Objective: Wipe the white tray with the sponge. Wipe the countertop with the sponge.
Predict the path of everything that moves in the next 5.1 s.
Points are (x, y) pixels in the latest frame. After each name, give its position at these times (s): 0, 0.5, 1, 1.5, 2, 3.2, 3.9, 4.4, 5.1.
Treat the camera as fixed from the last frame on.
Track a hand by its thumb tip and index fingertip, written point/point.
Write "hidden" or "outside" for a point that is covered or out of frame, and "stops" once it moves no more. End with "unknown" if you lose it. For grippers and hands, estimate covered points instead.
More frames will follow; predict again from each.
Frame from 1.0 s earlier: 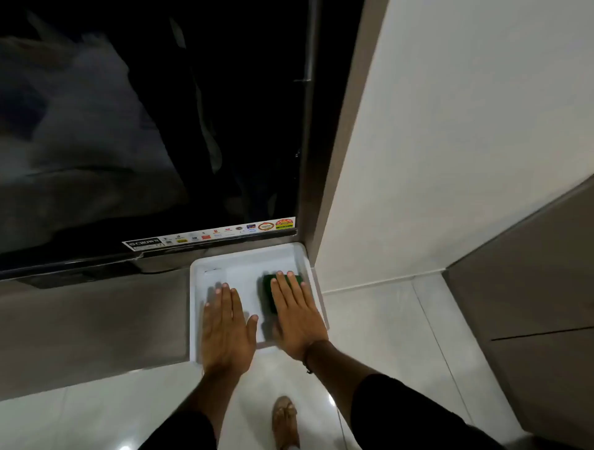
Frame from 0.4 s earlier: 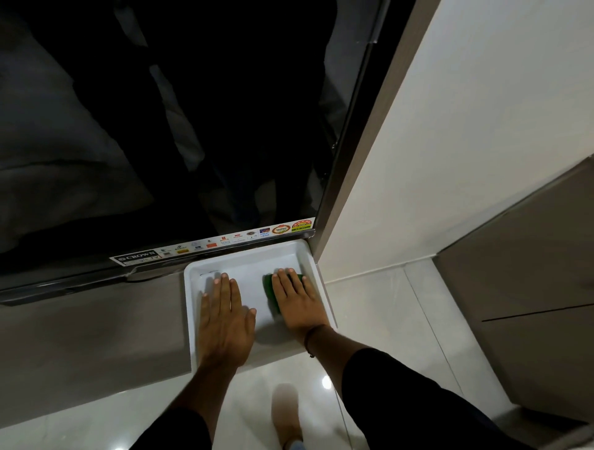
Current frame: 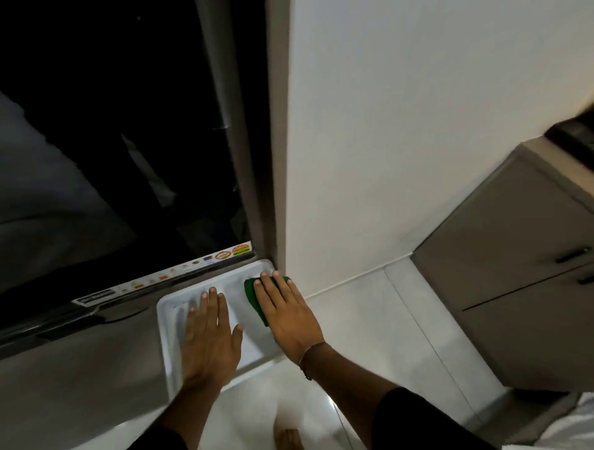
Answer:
green sponge: (266, 298) (484, 270) outside outside outside outside outside outside outside
left hand: (237, 319)/(217, 299) (468, 278)/(438, 247) outside outside outside outside outside stops
right hand: (270, 313)/(262, 278) (495, 291)/(506, 249) outside outside outside outside outside outside outside

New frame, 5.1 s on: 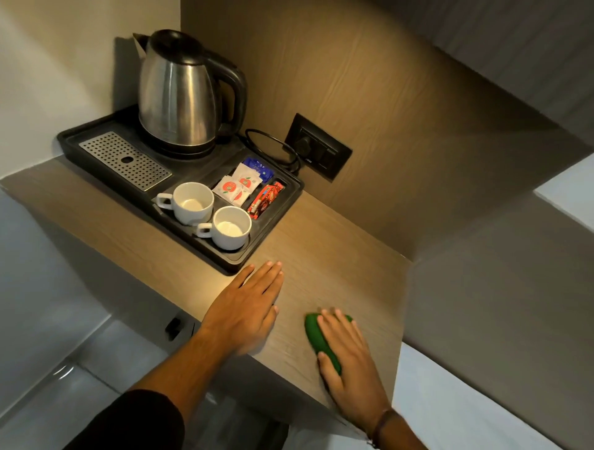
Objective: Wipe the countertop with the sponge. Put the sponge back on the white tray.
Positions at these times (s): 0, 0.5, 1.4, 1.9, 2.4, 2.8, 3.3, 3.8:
green sponge: (325, 339) (372, 300) (340, 292) (328, 303) outside outside hidden hidden
left hand: (277, 303)/(280, 270) (277, 304)/(280, 271) (277, 306)/(280, 272) (257, 321)/(257, 277) outside unknown
right hand: (326, 338)/(328, 303) (368, 306)/(374, 278) (329, 305)/(341, 269) (320, 320)/(328, 281) outside outside unknown

